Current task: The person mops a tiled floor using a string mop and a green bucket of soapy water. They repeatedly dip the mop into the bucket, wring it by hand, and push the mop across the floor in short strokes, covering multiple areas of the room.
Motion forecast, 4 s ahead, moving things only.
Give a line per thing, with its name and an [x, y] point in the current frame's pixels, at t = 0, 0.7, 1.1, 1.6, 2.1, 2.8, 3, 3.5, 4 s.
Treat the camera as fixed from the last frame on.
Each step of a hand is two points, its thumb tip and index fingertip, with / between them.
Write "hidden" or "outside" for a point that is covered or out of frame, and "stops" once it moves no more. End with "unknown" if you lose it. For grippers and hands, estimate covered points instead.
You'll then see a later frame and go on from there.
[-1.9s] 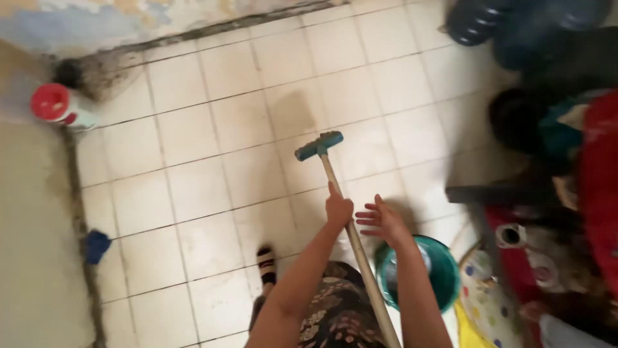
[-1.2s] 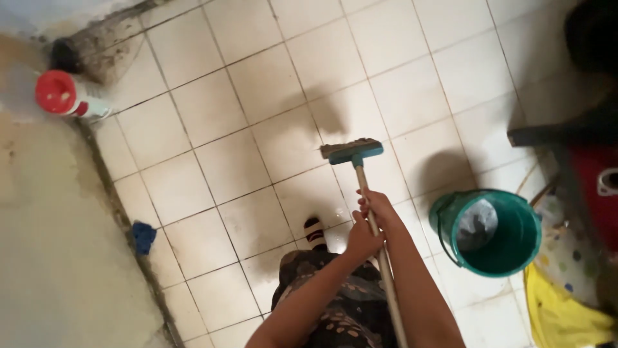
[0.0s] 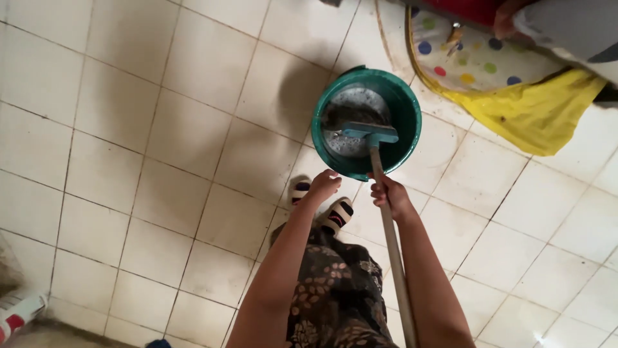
string mop with teal head and long handle: [385, 211] [364, 200] [371, 198] [363, 200] [366, 203] [357, 212] [348, 217] [341, 216] [367, 223]
left hand: [342, 180]/[338, 175] [334, 152]/[334, 150] [331, 153]/[329, 158] [329, 162]/[326, 162] [320, 153]/[325, 164] [353, 141]/[363, 148] [350, 139]/[359, 143] [341, 167]/[348, 162] [369, 185]/[366, 184]
right hand: [380, 173]/[367, 175] [355, 147]/[352, 170] [370, 175]/[372, 169] [358, 154]/[355, 153] [361, 163]/[361, 162] [357, 236]/[357, 239] [378, 216]/[353, 215] [369, 145]/[359, 146] [361, 121]/[371, 116]

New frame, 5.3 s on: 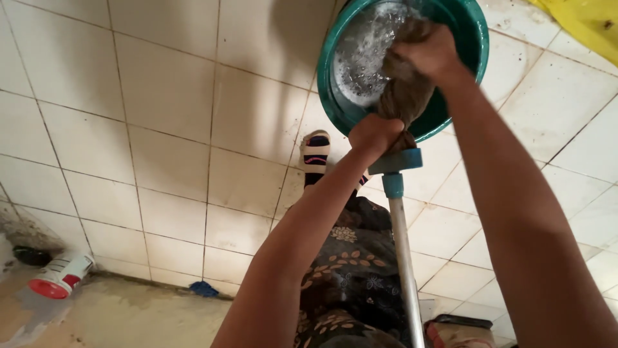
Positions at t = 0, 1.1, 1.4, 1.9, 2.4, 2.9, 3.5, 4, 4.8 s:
string mop with teal head and long handle: [393, 189] [417, 188] [347, 209] [155, 262] [105, 294] [95, 304] [103, 313] [145, 324] [137, 244]
left hand: [398, 126]/[389, 138] [406, 104]/[406, 98] [273, 118]/[286, 101] [121, 257]/[141, 232] [124, 276]/[135, 261] [93, 303]/[115, 283] [97, 317]/[109, 303] [153, 325]/[152, 316] [133, 254]/[128, 245]
right hand: [394, 50]/[408, 46] [440, 174]/[390, 188] [339, 222]/[334, 219] [146, 273]/[159, 253] [93, 310]/[117, 283] [86, 319]/[112, 294] [105, 324]/[106, 308] [150, 334]/[152, 323] [156, 249]/[156, 231]

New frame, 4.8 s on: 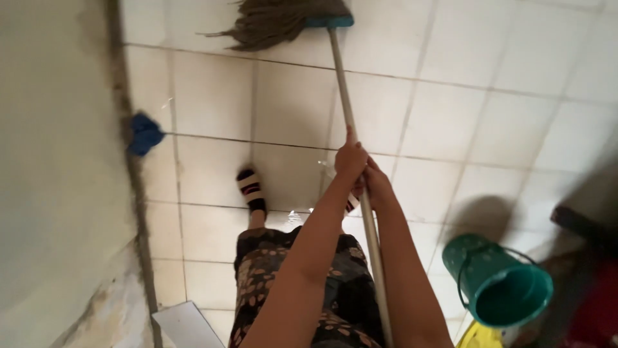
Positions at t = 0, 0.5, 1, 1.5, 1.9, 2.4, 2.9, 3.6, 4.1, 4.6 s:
string mop with teal head and long handle: [351, 135] [403, 172] [261, 167] [221, 200] [333, 229] [393, 266] [280, 256] [266, 255] [389, 278] [403, 279]
left hand: [359, 145]/[348, 125] [415, 182]/[406, 172] [271, 189]/[264, 169] [233, 216]/[221, 199] [341, 244]/[330, 222] [402, 284]/[395, 269] [287, 277]/[287, 267] [275, 269]/[262, 249] [396, 256]/[393, 229] [411, 279]/[405, 273]
right hand: [358, 163]/[362, 152] [405, 195]/[405, 190] [273, 195]/[276, 188] [236, 226]/[242, 218] [343, 255]/[345, 244] [395, 291]/[389, 288] [291, 278]/[289, 273] [283, 278]/[282, 267] [391, 270]/[397, 268] [402, 289]/[401, 278]

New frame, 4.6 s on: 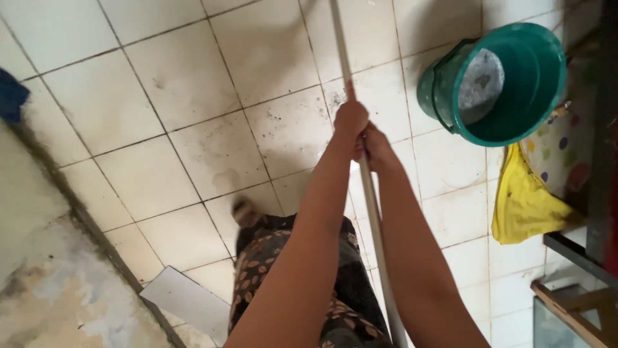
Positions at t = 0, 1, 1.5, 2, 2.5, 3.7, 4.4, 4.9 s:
string mop with teal head and long handle: [355, 116] [222, 199] [374, 174] [357, 179] [220, 218] [368, 212] [372, 237] [420, 238]
left hand: [359, 106]/[356, 110] [230, 199]/[209, 185] [386, 182]/[386, 175] [372, 199]/[371, 190] [228, 225]/[217, 211] [386, 232]/[368, 208] [378, 254]/[364, 248] [428, 242]/[421, 242]
right hand: [359, 128]/[355, 119] [235, 213]/[242, 204] [382, 210]/[381, 206] [369, 209]/[370, 196] [238, 236]/[245, 222] [385, 254]/[387, 240] [377, 308]/[382, 292] [405, 340]/[421, 309]

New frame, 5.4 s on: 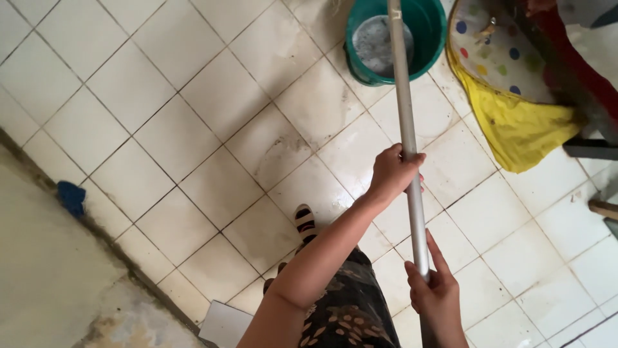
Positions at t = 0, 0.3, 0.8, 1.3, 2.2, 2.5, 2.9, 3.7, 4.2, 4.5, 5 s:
string mop with teal head and long handle: [409, 155] [436, 157] [424, 132] [399, 113] [407, 114] [421, 82] [428, 77] [414, 83] [435, 107] [439, 91] [431, 96]
left hand: [425, 156]/[415, 162] [447, 165]/[442, 170] [432, 132]/[421, 138] [414, 112]/[400, 122] [368, 95]/[370, 105] [362, 42]/[385, 72] [376, 35]/[406, 34] [404, 40]/[402, 25] [411, 63]/[412, 77] [421, 31]/[426, 54] [422, 65]/[416, 65]
right hand: [408, 264]/[425, 233] [436, 258]/[448, 230] [438, 187]/[440, 176] [415, 94]/[418, 93] [382, 70]/[384, 72] [421, 75]/[420, 65] [439, 84]/[434, 77] [384, 44]/[378, 52] [396, 20]/[405, 17] [411, 25]/[411, 32] [429, 5]/[420, 37]

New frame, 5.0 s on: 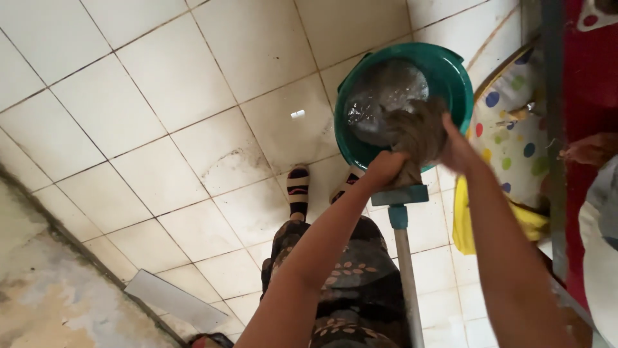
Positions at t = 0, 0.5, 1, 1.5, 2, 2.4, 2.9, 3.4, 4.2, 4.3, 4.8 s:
string mop with teal head and long handle: [399, 215] [401, 208] [302, 148] [234, 177] [191, 158] [142, 67] outside outside outside outside outside
left hand: [405, 176]/[402, 163] [389, 113]/[393, 110] [249, 150]/[288, 161] [246, 180]/[255, 175] [224, 163]/[238, 165] [157, 63]/[174, 66] outside outside outside outside outside
right hand: [447, 110]/[426, 120] [407, 223]/[392, 227] [230, 60]/[263, 72] [245, 205]/[262, 199] [176, 207]/[188, 182] [113, 84]/[124, 61] outside outside outside outside outside

